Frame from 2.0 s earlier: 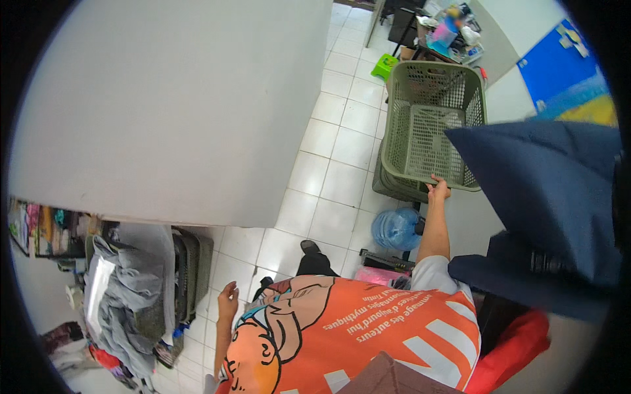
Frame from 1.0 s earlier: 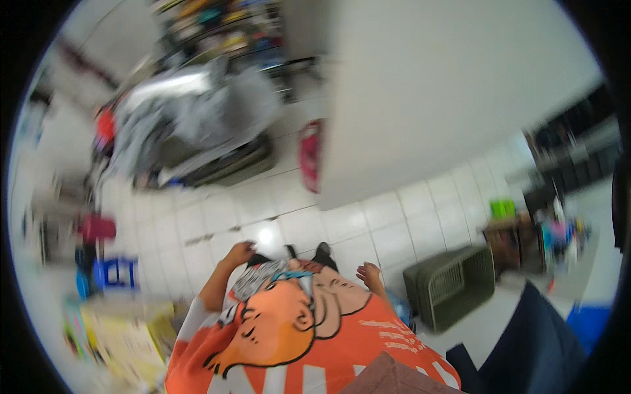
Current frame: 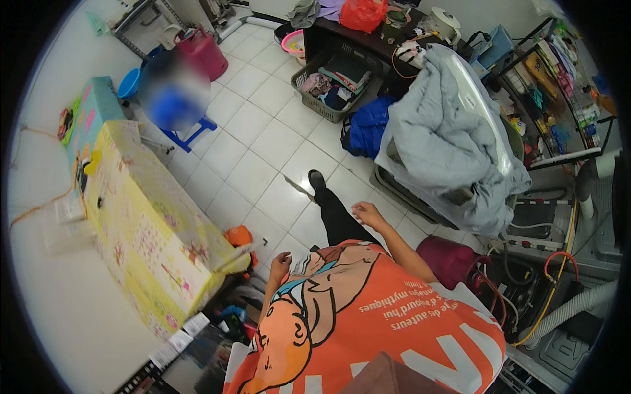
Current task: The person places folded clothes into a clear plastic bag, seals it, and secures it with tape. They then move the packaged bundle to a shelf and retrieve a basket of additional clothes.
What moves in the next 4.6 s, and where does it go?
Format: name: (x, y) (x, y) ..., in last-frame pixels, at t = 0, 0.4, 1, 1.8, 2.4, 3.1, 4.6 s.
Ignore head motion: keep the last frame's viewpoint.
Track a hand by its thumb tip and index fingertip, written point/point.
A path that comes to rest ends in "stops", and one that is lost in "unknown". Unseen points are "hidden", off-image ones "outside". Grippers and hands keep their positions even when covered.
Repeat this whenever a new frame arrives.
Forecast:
green laundry basket with clothes: (332, 87) (332, 87) (332, 87) (321, 102) (279, 119) (172, 76) (153, 87)
left hand: (289, 257)/(288, 252) (256, 194)/(255, 193) (286, 84)/(280, 81) (289, 104)/(285, 101) (247, 141)/(244, 146) (171, 125)/(176, 128) (188, 124)/(188, 135)
right hand: (352, 209)/(351, 209) (311, 126)/(312, 129) (356, 103)/(364, 106) (354, 131)/(358, 132) (326, 129)/(331, 128) (220, 56)/(221, 54) (172, 109)/(181, 111)

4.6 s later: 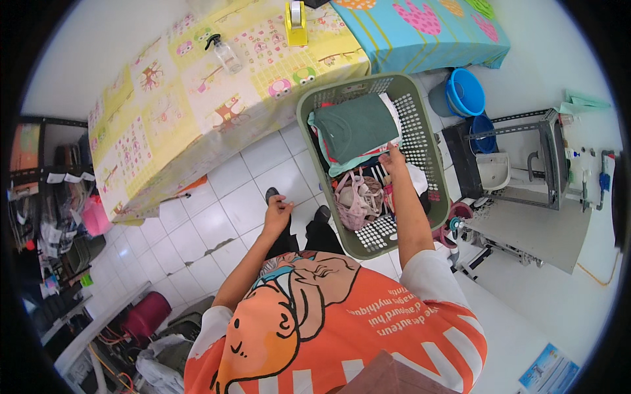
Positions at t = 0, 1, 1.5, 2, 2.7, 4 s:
green laundry basket with clothes: (375, 165) (375, 165) (375, 165) (375, 165) (375, 165) (393, 166)
stack of folded shirts with dark green top: (356, 128) (361, 128) (318, 98) (167, 95) (164, 108) (164, 112)
left hand: (293, 204)/(283, 197) (237, 177)/(237, 176) (254, 123)/(281, 138) (151, 121)/(155, 111) (179, 106)/(173, 92) (313, 143)/(310, 131)
right hand: (386, 140)/(386, 148) (378, 130)/(380, 129) (343, 99)/(347, 98) (178, 97)/(188, 83) (376, 208)/(380, 209) (389, 252)/(391, 252)

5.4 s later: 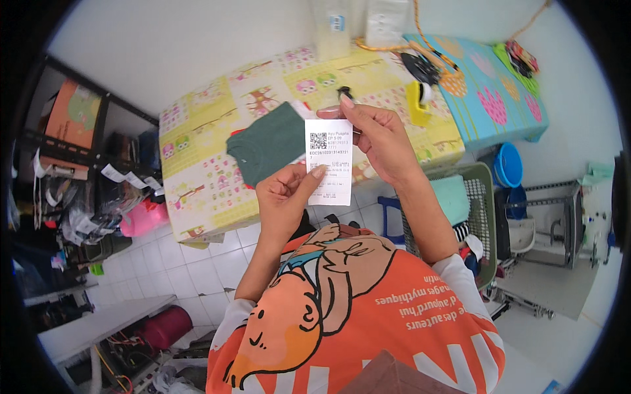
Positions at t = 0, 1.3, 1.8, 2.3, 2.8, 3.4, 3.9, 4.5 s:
white paper receipt with QR code: (328, 163) (219, 12) outside outside outside hidden hidden hidden
left hand: (320, 173)/(323, 167) (205, 21)/(209, 22) outside outside (202, 3)/(206, 6) (257, 196)/(240, 192) (262, 200)/(246, 194) (273, 219)/(257, 209)
right hand: (346, 103)/(324, 114) outside outside unknown

